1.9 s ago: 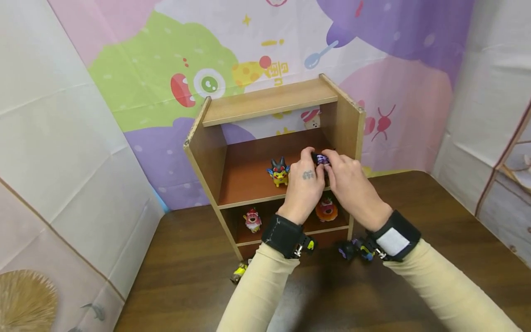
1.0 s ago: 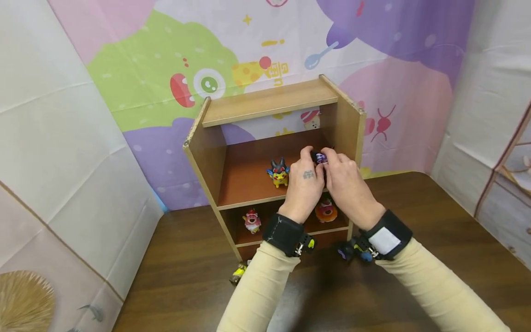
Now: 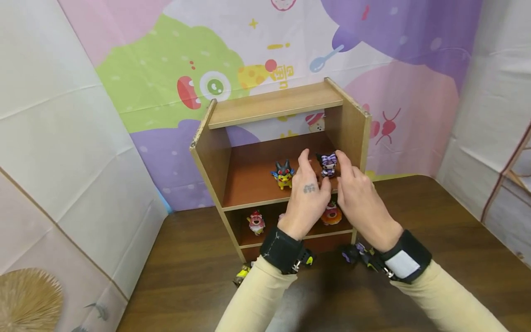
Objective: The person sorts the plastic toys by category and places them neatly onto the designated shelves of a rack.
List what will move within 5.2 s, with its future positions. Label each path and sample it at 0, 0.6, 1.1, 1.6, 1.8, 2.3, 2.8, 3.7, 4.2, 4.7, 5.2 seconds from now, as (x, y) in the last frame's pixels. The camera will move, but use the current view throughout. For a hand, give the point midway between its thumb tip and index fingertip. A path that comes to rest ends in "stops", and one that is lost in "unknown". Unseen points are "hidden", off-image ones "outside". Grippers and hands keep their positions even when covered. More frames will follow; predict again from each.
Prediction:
black-eared figurine with striped bow and purple dress: (349, 254) (349, 254) (349, 254) (349, 254) (349, 254) (353, 254) (350, 256) (350, 257) (347, 258) (339, 260) (335, 258)
left hand: (312, 163) (322, 184) (331, 210) (335, 231) (336, 239) (336, 245) (334, 247) (329, 249) (331, 251) (325, 253) (323, 253)
right hand: (332, 167) (336, 189) (341, 207) (348, 226) (348, 236) (345, 251) (344, 252) (343, 254) (342, 255) (335, 259) (333, 258)

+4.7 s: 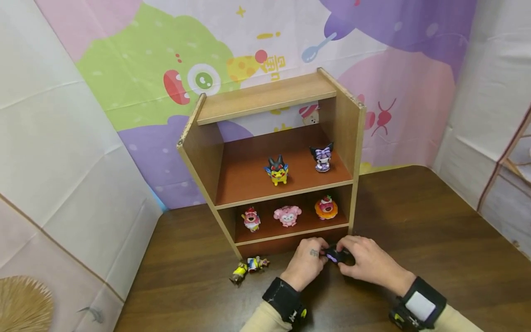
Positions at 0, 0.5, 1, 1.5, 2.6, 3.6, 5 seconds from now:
black-eared figurine with striped bow and purple dress: (335, 255) (332, 254) (324, 255) (315, 254) (310, 254) (303, 254) (277, 240)
left hand: (322, 248) (319, 248) (314, 250) (304, 246) (301, 249) (297, 249) (271, 236)
right hand: (332, 254) (330, 253) (321, 246) (311, 244) (307, 249) (300, 249) (277, 234)

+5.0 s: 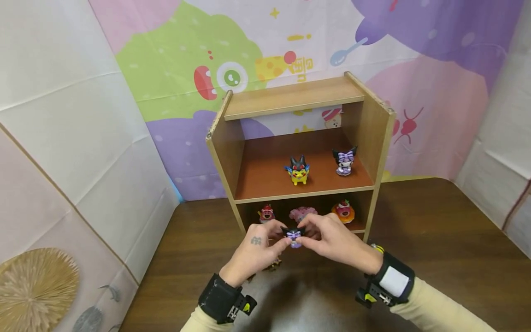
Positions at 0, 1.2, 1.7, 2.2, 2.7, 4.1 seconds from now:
black-eared figurine with striped bow and purple dress: (294, 238) (275, 207) (267, 190) (260, 183) (258, 176) (254, 172)
left hand: (286, 234) (271, 205) (261, 188) (255, 180) (252, 176) (249, 170)
right hand: (293, 232) (277, 203) (269, 185) (261, 179) (255, 173) (252, 167)

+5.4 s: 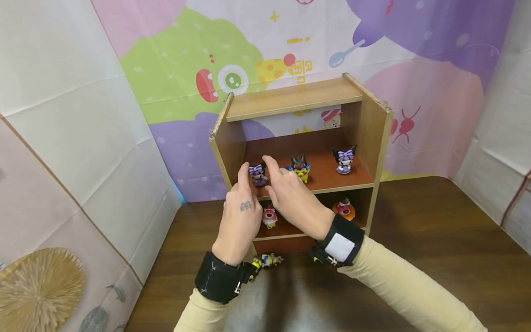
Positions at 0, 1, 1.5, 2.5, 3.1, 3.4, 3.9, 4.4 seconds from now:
yellow minion figurine in blue overalls: hidden hidden hidden (376, 246) (376, 249) (377, 249) (368, 253) (350, 251)
left hand: (249, 175) (287, 211) (311, 227) (332, 246) (342, 249) (342, 250) (340, 253) (341, 248)
right hand: (263, 173) (317, 215) (338, 224) (360, 238) (367, 244) (363, 244) (357, 248) (343, 246)

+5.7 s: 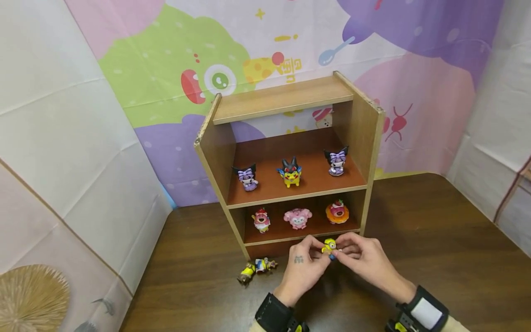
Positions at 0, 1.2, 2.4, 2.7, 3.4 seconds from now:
yellow minion figurine in blue overalls: (329, 249) (331, 227) (328, 201) (328, 192) (326, 158)
left hand: (323, 248) (324, 230) (320, 206) (322, 197) (318, 161)
right hand: (328, 244) (329, 226) (328, 202) (330, 192) (325, 159)

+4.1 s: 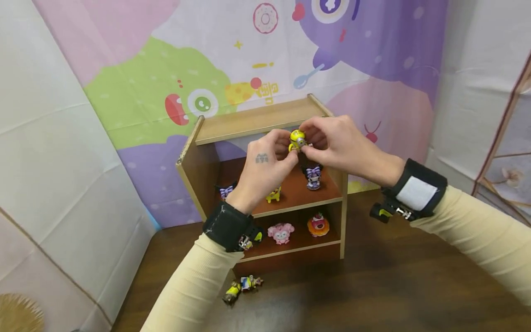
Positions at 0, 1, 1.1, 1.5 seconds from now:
yellow minion figurine in blue overalls: (297, 142) (302, 115) (302, 114) (300, 110)
left hand: (291, 146) (296, 118) stops
right hand: (296, 142) (302, 116) (302, 114) (301, 110)

